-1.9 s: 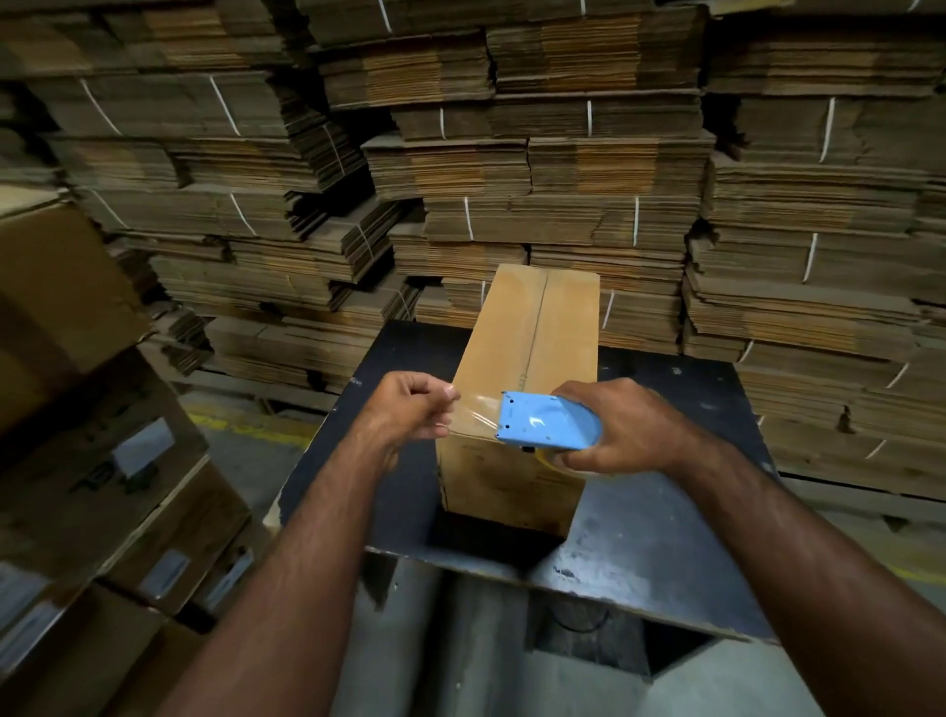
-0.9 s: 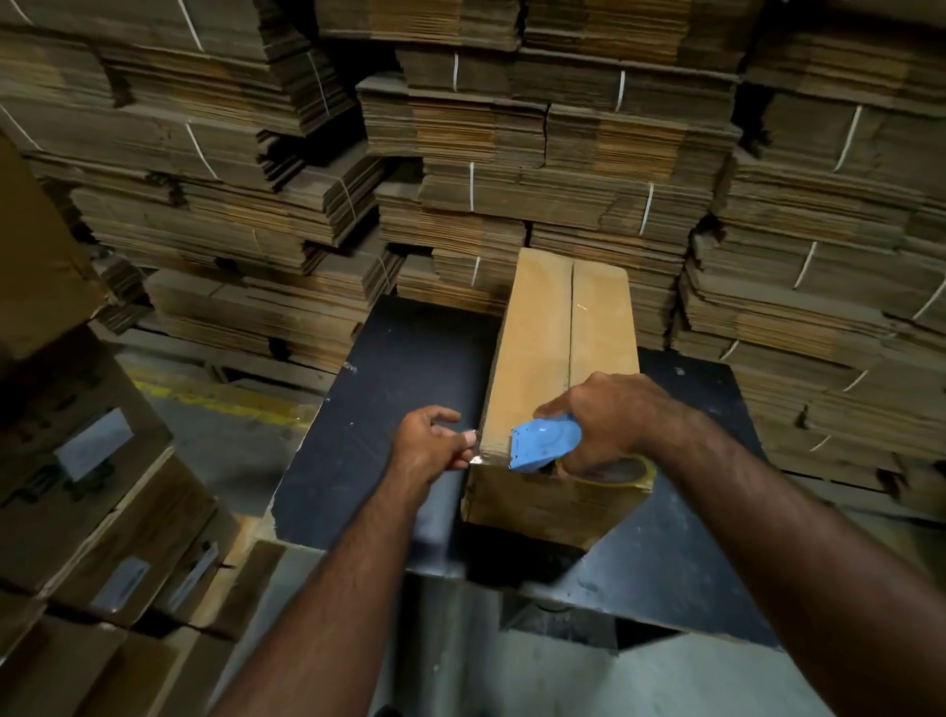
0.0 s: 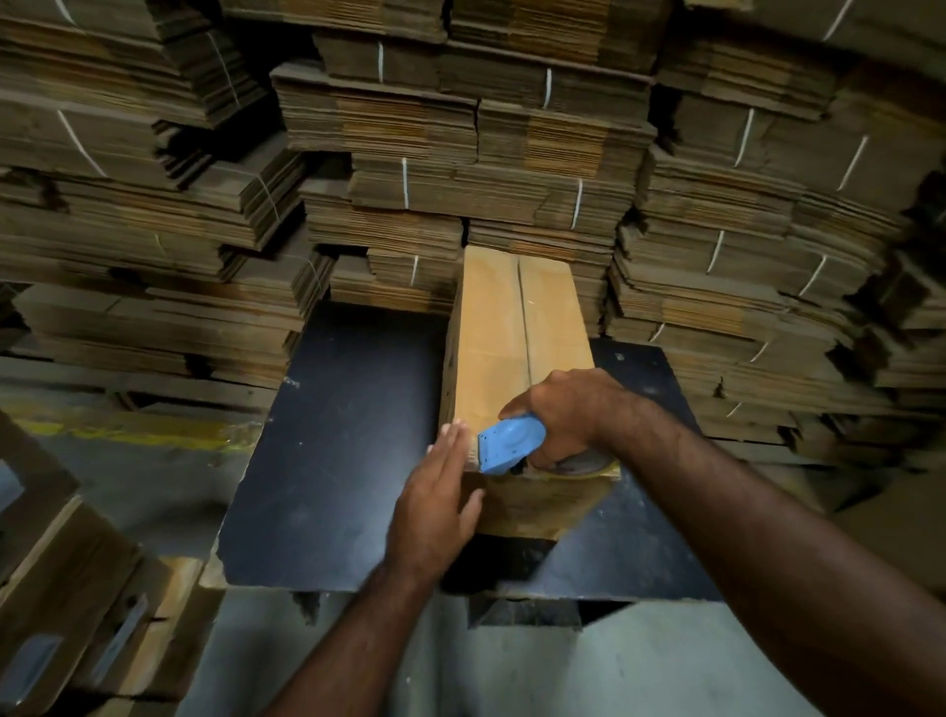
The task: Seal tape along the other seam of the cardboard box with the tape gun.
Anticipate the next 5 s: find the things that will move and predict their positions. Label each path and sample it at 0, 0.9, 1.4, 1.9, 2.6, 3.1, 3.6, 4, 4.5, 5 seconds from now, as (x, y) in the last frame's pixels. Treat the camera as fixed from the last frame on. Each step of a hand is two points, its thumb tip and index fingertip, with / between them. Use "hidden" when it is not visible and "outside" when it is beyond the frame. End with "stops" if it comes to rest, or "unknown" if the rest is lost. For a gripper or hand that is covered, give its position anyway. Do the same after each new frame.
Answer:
blue tape gun with tape roll: (532, 448) (538, 439) (545, 443) (582, 445) (604, 449) (629, 458) (659, 465) (677, 469) (674, 483) (656, 493)
left hand: (475, 495)/(459, 427) (467, 460)/(455, 437) (458, 477)/(466, 437) (467, 475)/(481, 436) (501, 471)/(512, 439) (547, 487)/(558, 443) (553, 493)/(560, 443) (581, 510)/(601, 454) (596, 512)/(614, 454) (591, 509)/(617, 454)
right hand: (526, 465)/(500, 420) (531, 456)/(504, 408) (543, 459)/(512, 418) (587, 456)/(546, 404) (613, 461)/(565, 410) (638, 468)/(594, 417) (666, 476)/(627, 423) (684, 486)/(653, 424) (681, 499)/(650, 438) (671, 503)/(647, 465)

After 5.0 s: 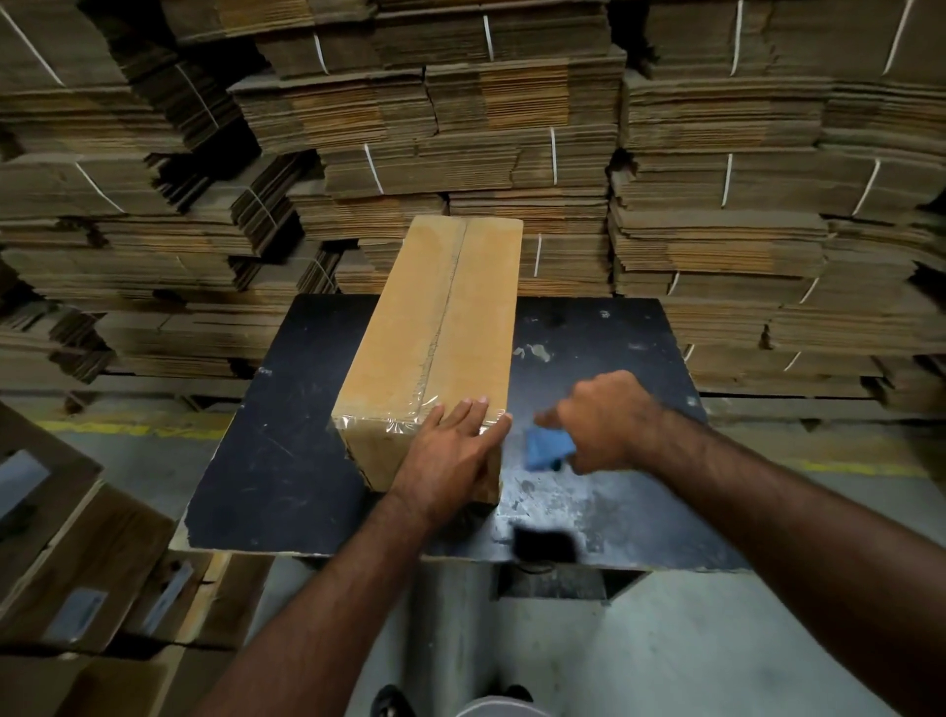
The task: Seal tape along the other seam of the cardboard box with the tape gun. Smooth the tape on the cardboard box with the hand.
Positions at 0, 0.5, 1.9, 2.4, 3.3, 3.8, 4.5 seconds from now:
blue tape gun with tape roll: (559, 449) (613, 463) (633, 482) stops
left hand: (479, 468)/(504, 410) (482, 466)/(506, 409) (320, 422)/(320, 434) (325, 419)/(349, 437) (322, 419)/(316, 407) (293, 379)/(335, 377) (346, 410)/(357, 374)
right hand: (559, 457)/(543, 420) (602, 486)/(624, 435) (405, 389)/(399, 376) (339, 399)/(349, 377) (342, 423)/(358, 383) (329, 415)/(350, 379) (368, 416)/(394, 385)

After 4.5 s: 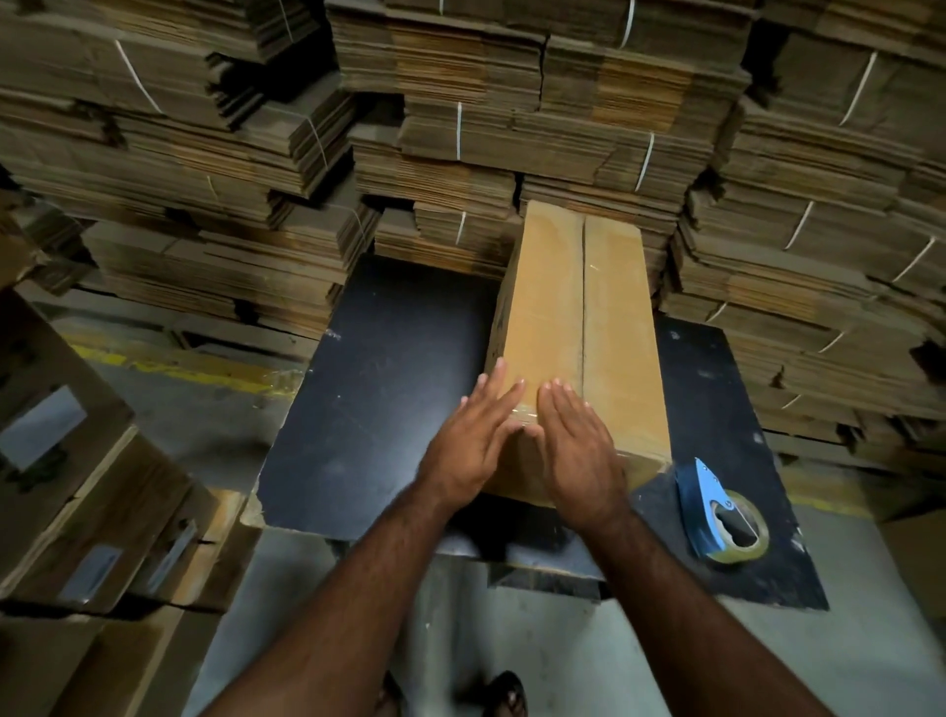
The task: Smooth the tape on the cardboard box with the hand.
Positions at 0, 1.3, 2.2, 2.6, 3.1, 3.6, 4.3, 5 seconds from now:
left hand: (517, 417)/(522, 377) (528, 435)/(545, 405) (544, 440)/(560, 418) (571, 431)/(574, 405) (595, 434)/(593, 404) (629, 437)/(608, 405) (616, 449)/(612, 409) (602, 474)/(655, 423)
right hand: (534, 427)/(546, 393) (570, 432)/(572, 408) (588, 438)/(598, 411) (612, 427)/(610, 414) (623, 437)/(625, 412) (644, 443)/(643, 411) (652, 455)/(643, 414) (647, 496)/(683, 426)

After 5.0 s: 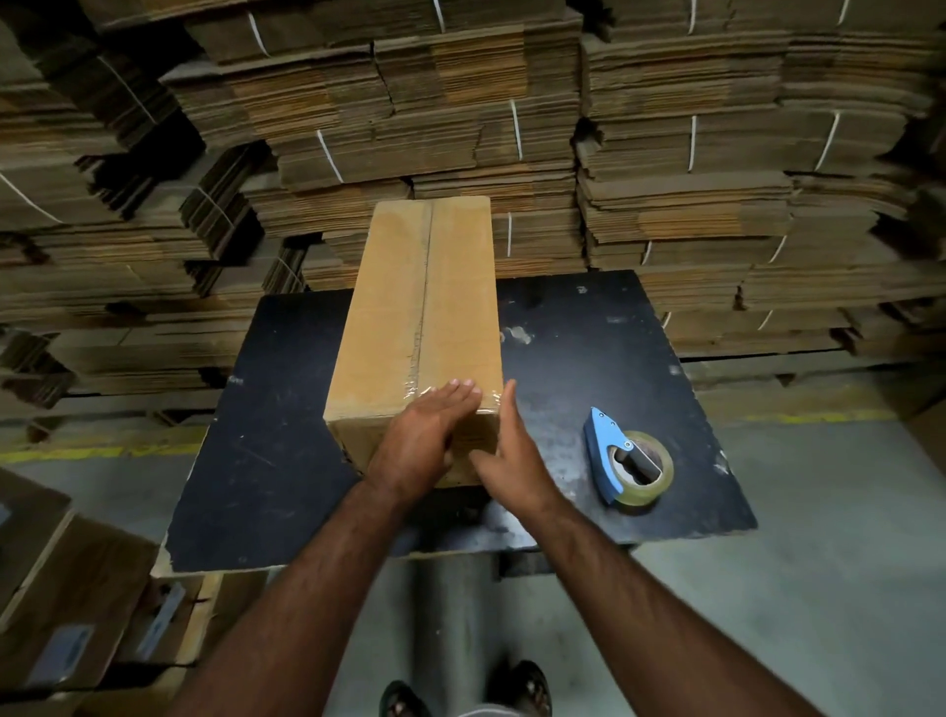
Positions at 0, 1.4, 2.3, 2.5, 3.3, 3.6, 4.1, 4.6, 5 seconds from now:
left hand: (436, 450)/(475, 387) (427, 439)/(477, 382) (425, 448)/(475, 387) (423, 446)/(477, 384) (415, 447)/(446, 406) (417, 432)/(448, 382) (329, 415)/(353, 377) (359, 340)/(346, 303) (374, 294)/(358, 277)
right hand: (475, 460)/(509, 381) (489, 421)/(501, 407) (494, 387)/(512, 378) (508, 366)/(506, 371) (476, 418)/(474, 383) (461, 415)/(473, 382) (481, 405)/(480, 360) (451, 347)/(486, 305) (457, 287)/(491, 281)

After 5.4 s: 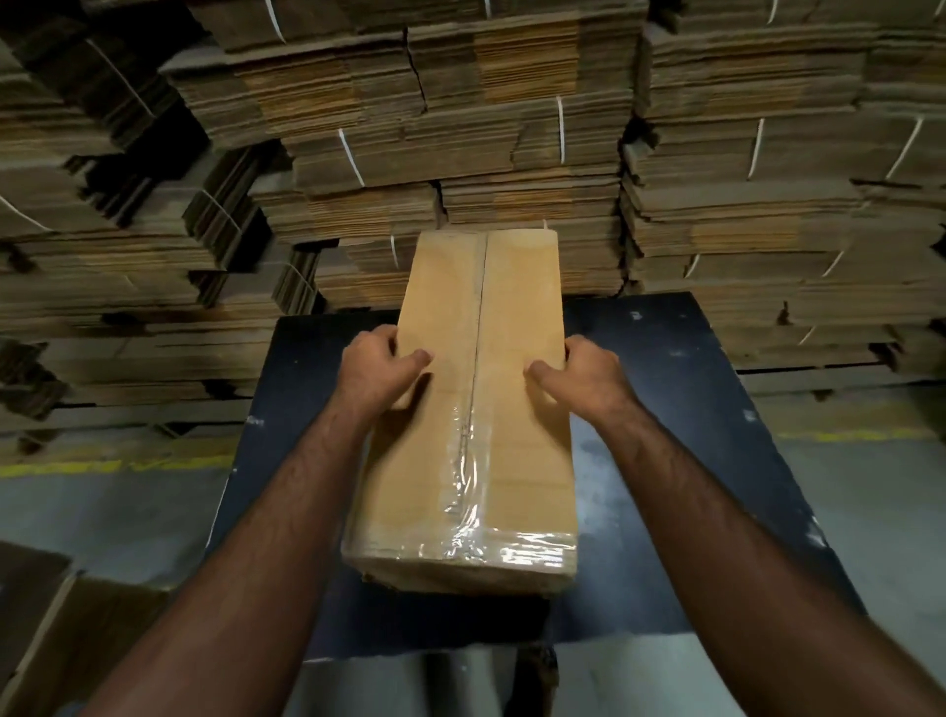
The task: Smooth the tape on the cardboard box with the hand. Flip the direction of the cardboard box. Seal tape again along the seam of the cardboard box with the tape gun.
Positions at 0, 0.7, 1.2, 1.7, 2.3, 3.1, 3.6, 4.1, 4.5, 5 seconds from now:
taped brown cardboard box: (473, 407) (428, 440) (420, 400) (442, 371) (478, 413) (495, 425) stops
blue tape gun with tape roll: (714, 553) (714, 553) (714, 553) (714, 553) (714, 553) (714, 553) (725, 541) (737, 557) (705, 577) (659, 623)
left hand: (426, 348)/(403, 331) (446, 437)/(425, 395) (340, 441)/(334, 377) (380, 349)/(340, 320) (424, 544)/(378, 447) (454, 574)/(427, 490) (483, 574)/(464, 515) (478, 555)/(465, 493) (480, 554)/(464, 492) (555, 618)/(555, 497)
right hand: (532, 361)/(555, 355) (456, 444)/(470, 434) (399, 352)/(404, 311) (474, 332)/(480, 289) (539, 475)/(544, 422) (547, 560)/(581, 462) (692, 575)/(713, 553) (716, 603)/(699, 562) (721, 620)/(732, 570) (671, 681)/(693, 672)

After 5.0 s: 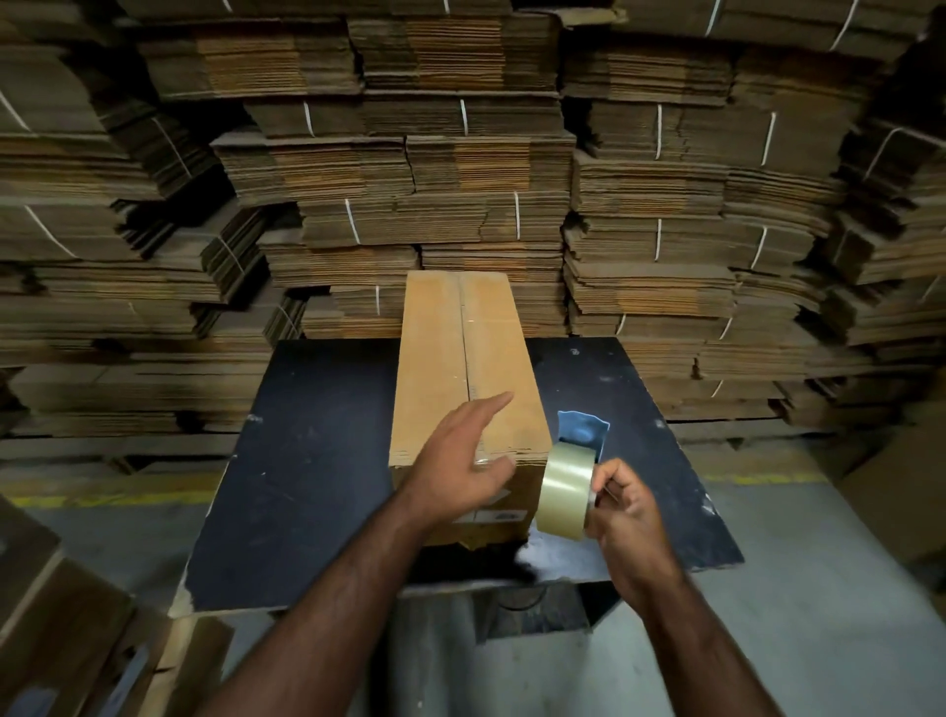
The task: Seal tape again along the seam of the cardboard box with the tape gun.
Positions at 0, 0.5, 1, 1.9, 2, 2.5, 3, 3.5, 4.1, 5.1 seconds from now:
blue tape gun with tape roll: (572, 473) (559, 456) (455, 431) (472, 444) (491, 439) (545, 423) (547, 403) (522, 422) (473, 441) (461, 448)
left hand: (508, 457)/(509, 392) (537, 518)/(551, 470) (449, 463)/(437, 410) (415, 389)/(438, 417) (434, 390)/(451, 415) (492, 396)/(490, 400) (446, 381)/(450, 388) (400, 414)/(403, 422) (368, 445)/(373, 458) (418, 499)/(398, 438)
right hand: (582, 522)/(591, 494) (592, 461)/(603, 457) (468, 454)/(487, 422) (460, 486)/(488, 415) (478, 484)/(502, 414) (544, 461)/(544, 384) (550, 432)/(530, 365) (532, 445)/(502, 389) (467, 467)/(452, 420) (453, 467)/(447, 432)

